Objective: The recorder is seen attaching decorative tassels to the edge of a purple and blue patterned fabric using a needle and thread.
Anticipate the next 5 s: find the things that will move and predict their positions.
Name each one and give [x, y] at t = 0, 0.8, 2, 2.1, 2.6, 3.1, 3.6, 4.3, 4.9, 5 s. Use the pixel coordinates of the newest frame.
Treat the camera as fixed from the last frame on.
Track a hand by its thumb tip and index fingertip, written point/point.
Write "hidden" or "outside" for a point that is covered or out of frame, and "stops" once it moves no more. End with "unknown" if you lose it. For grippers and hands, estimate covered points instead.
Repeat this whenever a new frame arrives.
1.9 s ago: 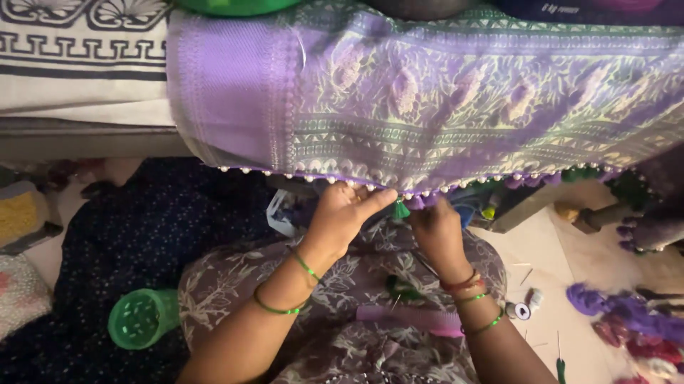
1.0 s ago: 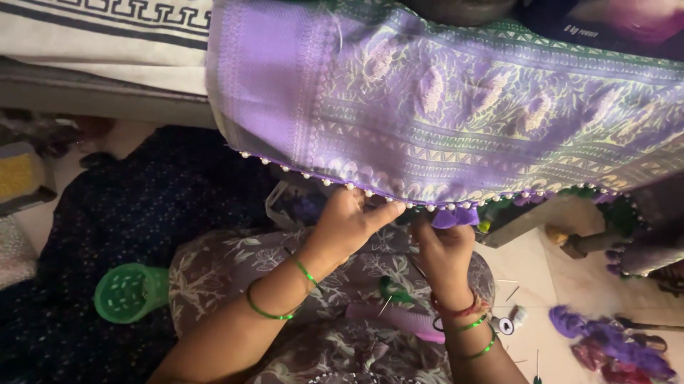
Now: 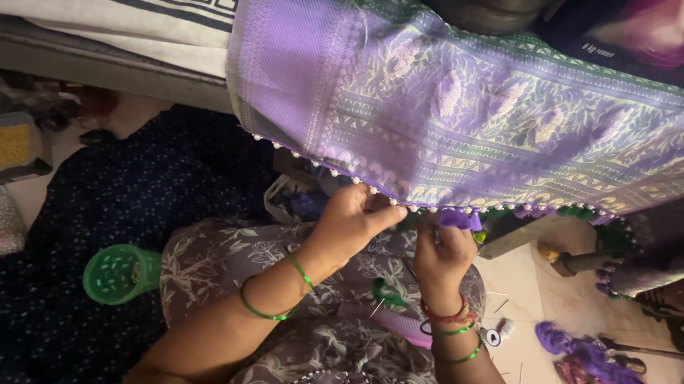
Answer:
purple patterned saree with beaded edge: [466, 113] [470, 117] [478, 115] [478, 115] [478, 115] [472, 117] [468, 120] [485, 106] [481, 112] [475, 112]
needle with green silk thread: hidden [410, 216] [465, 170] [468, 170] [404, 224] [400, 209] [398, 232] [403, 223] [409, 224] [402, 215]
left hand: [402, 210]/[401, 203] [408, 206]/[412, 215] [407, 197]/[422, 212] [411, 204]/[423, 214] [408, 217]/[420, 223] [391, 208]/[393, 200] [412, 214]/[414, 222] [410, 205]/[404, 210] [401, 201]/[411, 204] [394, 196]/[405, 200]
right hand: [426, 217]/[430, 222] [417, 225]/[423, 218] [543, 137]/[559, 140] [554, 138]/[567, 138] [394, 290]/[400, 270] [418, 188]/[399, 201] [416, 219]/[395, 226] [404, 120]/[404, 130] [538, 290]/[524, 289] [654, 296]/[632, 300]

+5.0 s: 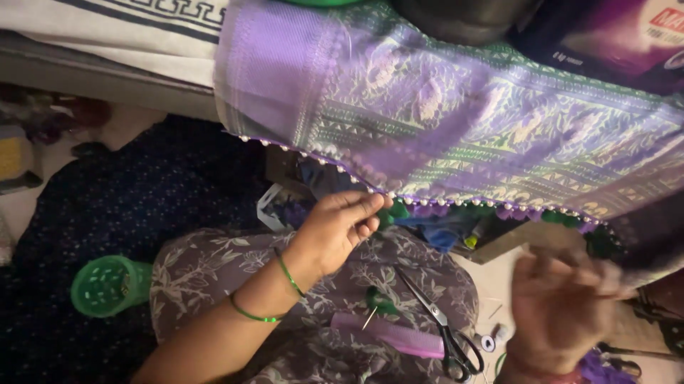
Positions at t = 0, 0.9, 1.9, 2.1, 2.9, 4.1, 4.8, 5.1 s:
purple patterned saree with beaded edge: [449, 117] [446, 117] [452, 115] [439, 117] [435, 113] [442, 117] [443, 131] [439, 115]
needle with green silk thread: [384, 220] [388, 230] [355, 214] [347, 211] [351, 213] [372, 222] [359, 226] [377, 211]
left hand: [375, 201]/[386, 206] [386, 208]/[397, 213] [348, 199]/[349, 193] [362, 209]/[359, 197] [366, 208]/[370, 205] [368, 221]/[371, 211] [367, 214]/[368, 209] [372, 213]/[371, 206]
right hand: [623, 291]/[603, 296] [385, 257]/[394, 236] [363, 176]/[354, 169] [360, 184]/[357, 172] [392, 238]/[389, 220] [415, 229]/[404, 218] [370, 197]/[356, 190] [388, 211]/[389, 205]

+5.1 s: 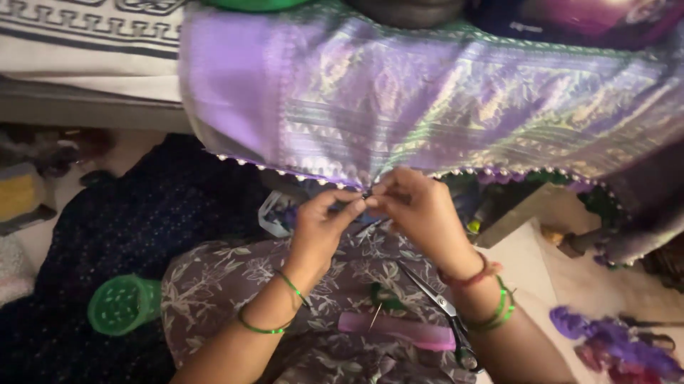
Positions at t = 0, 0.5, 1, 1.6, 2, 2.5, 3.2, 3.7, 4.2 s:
purple patterned saree with beaded edge: [417, 102] [413, 109] [409, 109] [403, 109] [400, 108] [407, 109] [417, 105] [407, 107] [405, 105]
needle with green silk thread: [366, 203] [377, 222] [373, 221] [367, 218] [362, 214] [360, 208] hidden hidden [349, 210]
left hand: [362, 205]/[362, 199] [348, 197]/[340, 191] [345, 198]/[339, 196] [350, 195]/[350, 188] [345, 195]/[338, 193] [360, 209]/[354, 208] [362, 212]/[361, 207] [344, 208]/[348, 193] [360, 210]/[357, 205]
right hand: [375, 201]/[377, 195] [374, 198]/[373, 203] [370, 199]/[372, 204] [367, 202]/[374, 198] [366, 202]/[372, 195] [386, 208]/[382, 201] [379, 210]/[368, 193] [368, 206]/[358, 191] [375, 205]/[376, 196]

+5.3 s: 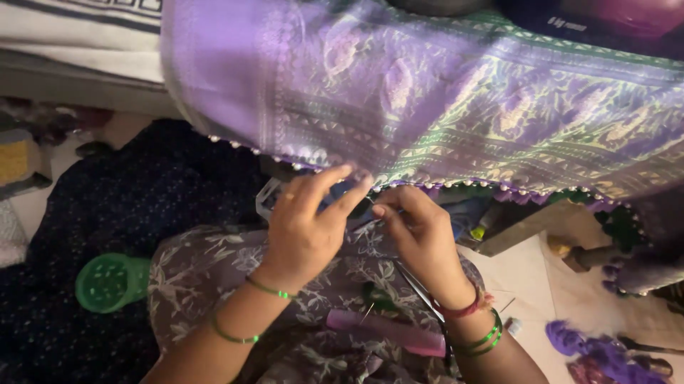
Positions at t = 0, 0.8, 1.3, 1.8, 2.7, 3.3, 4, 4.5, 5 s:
needle with green silk thread: [366, 211] [349, 213] hidden hidden [350, 219] [350, 220] [349, 222] [351, 222] [341, 221]
left hand: [346, 201]/[361, 185] [336, 189]/[329, 192] [358, 206]/[361, 200] [344, 202]/[344, 200] [348, 211]/[345, 204] [348, 217]/[343, 209] [346, 218]/[345, 212] [346, 209]/[336, 208] [331, 194]/[328, 197]
right hand: [377, 210]/[379, 206] [384, 208]/[365, 198] [379, 205]/[374, 196] [358, 204]/[349, 194] [370, 210]/[369, 201] [362, 218]/[359, 207] [360, 232]/[365, 210] [376, 216]/[376, 213] [370, 205]/[374, 204]

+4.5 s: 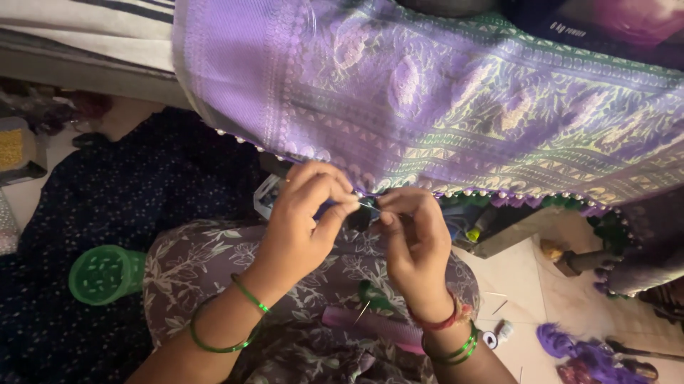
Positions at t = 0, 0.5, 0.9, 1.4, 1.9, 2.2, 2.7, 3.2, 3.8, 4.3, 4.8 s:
purple patterned saree with beaded edge: [427, 102] [414, 103] [414, 99] [419, 157] [424, 139] [411, 107] [410, 103] [419, 91] [415, 94] [418, 91] [435, 119]
needle with green silk thread: [361, 218] [351, 217] [354, 216] [357, 215] [365, 208] [351, 188] [347, 194] [352, 191] [357, 187] [350, 189] [332, 184]
black-handled scissors: [429, 311] [429, 311] [429, 311] [429, 311] [454, 326] [447, 293] [409, 268] [456, 269] [416, 239] [384, 219] [420, 240]
left hand: [357, 205]/[347, 203] [341, 190]/[340, 192] [352, 221]/[349, 218] [358, 216]/[352, 215] [364, 203]/[359, 203] [350, 186]/[346, 189] [337, 193]/[332, 196] [364, 169]/[368, 160] [355, 188]/[365, 190] [354, 186]/[361, 189] [331, 187]/[337, 187]
right hand: [385, 213]/[386, 210] [378, 203]/[383, 202] [366, 226]/[364, 224] [461, 286]/[460, 284] [472, 376]/[469, 358] [454, 347]/[464, 335] [435, 319]/[436, 310] [482, 310]/[478, 302] [453, 279]/[469, 245] [453, 240]/[448, 225] [447, 279]/[463, 261]

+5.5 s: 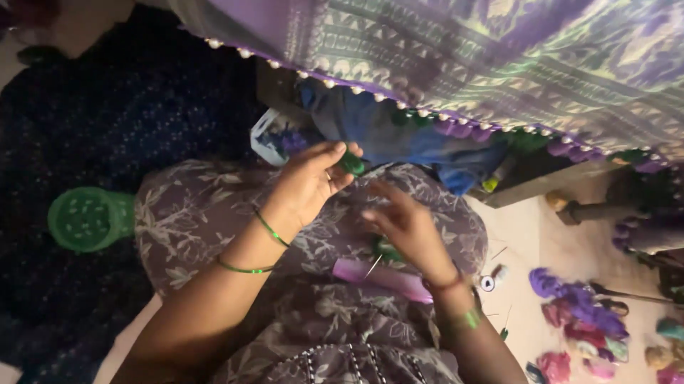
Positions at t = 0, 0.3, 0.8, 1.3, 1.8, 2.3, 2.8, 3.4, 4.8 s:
purple patterned saree with beaded edge: [460, 59] [460, 59] [460, 59] [460, 59] [460, 59] [533, 39] [551, 32] [541, 33] [514, 32]
needle with green silk thread: [352, 164] [316, 164] [348, 171] [381, 187] [412, 198] [407, 200] [399, 203] [399, 193] [384, 174]
left hand: [339, 149]/[350, 151] [302, 158]/[302, 148] [347, 177]/[346, 168] [376, 194]/[379, 184] [390, 154]/[381, 129] [402, 136]/[408, 121] [426, 141]/[424, 146] [390, 134]/[395, 138] [371, 143]/[350, 174]
right hand: [367, 215]/[372, 185] [349, 178]/[351, 175] [359, 173]/[362, 168] [390, 177]/[395, 174] [416, 184]/[417, 181] [410, 191]/[411, 189] [397, 194]/[400, 191] [404, 169]/[402, 171] [388, 163]/[396, 156]

